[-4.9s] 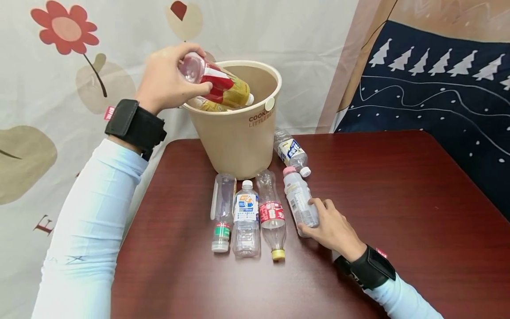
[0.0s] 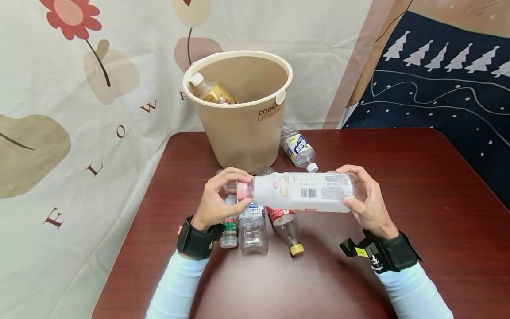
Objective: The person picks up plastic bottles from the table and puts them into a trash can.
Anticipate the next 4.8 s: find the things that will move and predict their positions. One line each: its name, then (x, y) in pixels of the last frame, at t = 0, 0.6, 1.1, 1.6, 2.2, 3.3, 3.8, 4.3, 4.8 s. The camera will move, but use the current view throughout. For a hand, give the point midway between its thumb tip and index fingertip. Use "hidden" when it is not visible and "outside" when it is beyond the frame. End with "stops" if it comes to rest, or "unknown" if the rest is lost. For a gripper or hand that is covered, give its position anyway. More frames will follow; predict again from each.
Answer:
white-label bottle with pink cap: (298, 191) (296, 193) (290, 193) (285, 193) (257, 163) (212, 72) (229, 83) (252, 94) (252, 94)
left hand: (252, 192) (250, 194) (245, 194) (241, 194) (213, 175) (178, 73) (207, 77) (225, 81) (226, 89)
right hand: (339, 185) (337, 188) (331, 188) (327, 185) (320, 177) (314, 167) stops

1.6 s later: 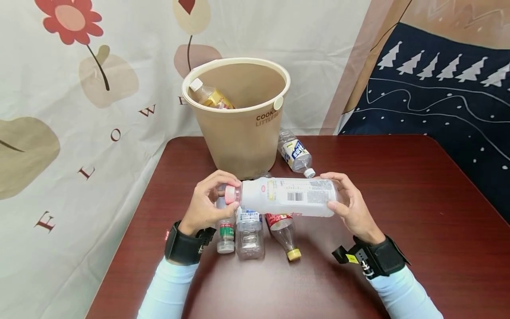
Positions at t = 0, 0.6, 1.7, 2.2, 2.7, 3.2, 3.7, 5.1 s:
white-label bottle with pink cap: (283, 196) (256, 166) (212, 77) (229, 88) (251, 99) stops
clear bottle with blue and yellow label: (295, 153) (295, 153) (295, 153) (295, 153) (295, 153) (295, 153) (303, 155) (309, 169)
left hand: (239, 197) (212, 178) (179, 77) (207, 81) (225, 86) (226, 94) (217, 109) (232, 175)
right hand: (325, 189) (317, 181) (311, 172) (311, 172) (311, 172) (311, 172) (313, 169) (353, 180)

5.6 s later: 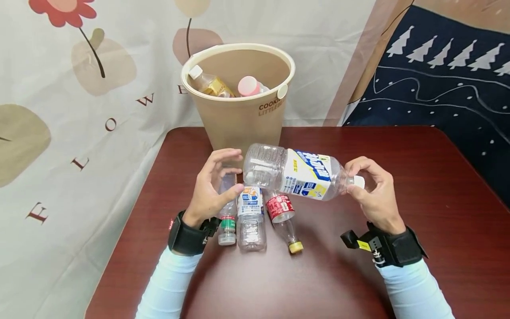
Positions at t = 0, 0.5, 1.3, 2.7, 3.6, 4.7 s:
clear bottle with blue and yellow label: (300, 173) (292, 186) (286, 189) (236, 148) (210, 57) (250, 78)
red-label cola bottle with yellow cap: (280, 209) (280, 209) (280, 209) (280, 209) (286, 208) (302, 190)
left hand: (240, 169) (251, 182) (252, 189) (195, 162) (188, 52) (222, 58)
right hand: (350, 181) (345, 189) (340, 191) (304, 226) (301, 240) (326, 206)

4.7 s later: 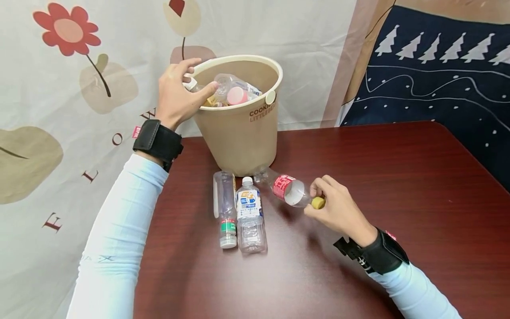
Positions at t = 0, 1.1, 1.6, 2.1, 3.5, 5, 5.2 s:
red-label cola bottle with yellow cap: (288, 189) (297, 177) (293, 179) (288, 181) (285, 186) (257, 170) (250, 154)
left hand: (208, 70) (208, 163) (226, 171) (231, 180) (228, 187) (203, 178) (195, 169)
right hand: (316, 204) (343, 184) (349, 185) (352, 186) (347, 188) (316, 188) (294, 193)

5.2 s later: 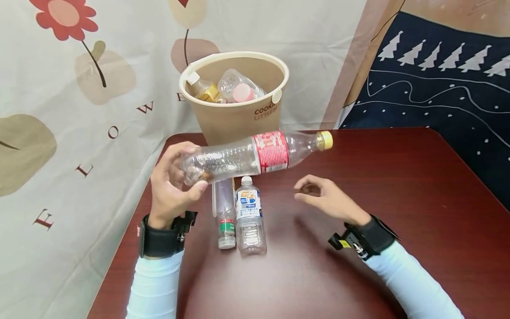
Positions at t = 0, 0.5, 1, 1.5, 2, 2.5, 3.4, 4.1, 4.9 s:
red-label cola bottle with yellow cap: (259, 154) (235, 75) (233, 62) (247, 61) (278, 68) stops
clear bottle with blue and orange label: (249, 215) (249, 215) (250, 219) (252, 221) (257, 222) (271, 217) (283, 179) (284, 183) (278, 186)
left hand: (201, 167) (184, 85) (209, 54) (247, 44) (246, 52) (223, 77) (236, 175) (244, 191) (237, 191)
right hand: (297, 194) (256, 182) (244, 179) (242, 183) (251, 186) (284, 179) (328, 174) (332, 183) (326, 185)

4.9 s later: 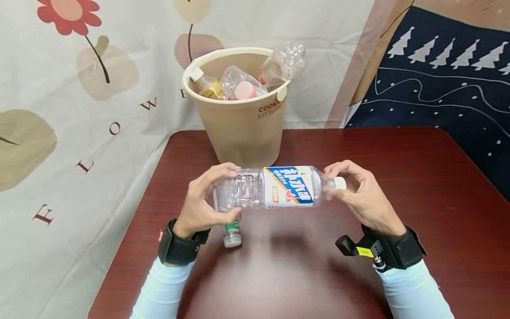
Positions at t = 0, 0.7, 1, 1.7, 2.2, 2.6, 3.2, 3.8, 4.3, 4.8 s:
clear bottle with blue and orange label: (280, 188) (267, 178) (231, 143) (218, 43) (238, 46) (246, 50) (253, 58) stops
clear bottle with green neck label: (231, 226) (231, 226) (231, 226) (231, 226) (231, 226) (231, 226) (231, 226) (231, 226) (230, 208) (230, 205)
left hand: (238, 192) (224, 183) (190, 156) (204, 31) (235, 29) (251, 37) (263, 45) (213, 104) (225, 169) (216, 172)
right hand: (329, 187) (329, 176) (334, 179) (326, 186) (321, 191) (316, 188) (274, 221) (234, 243) (229, 250) (237, 247)

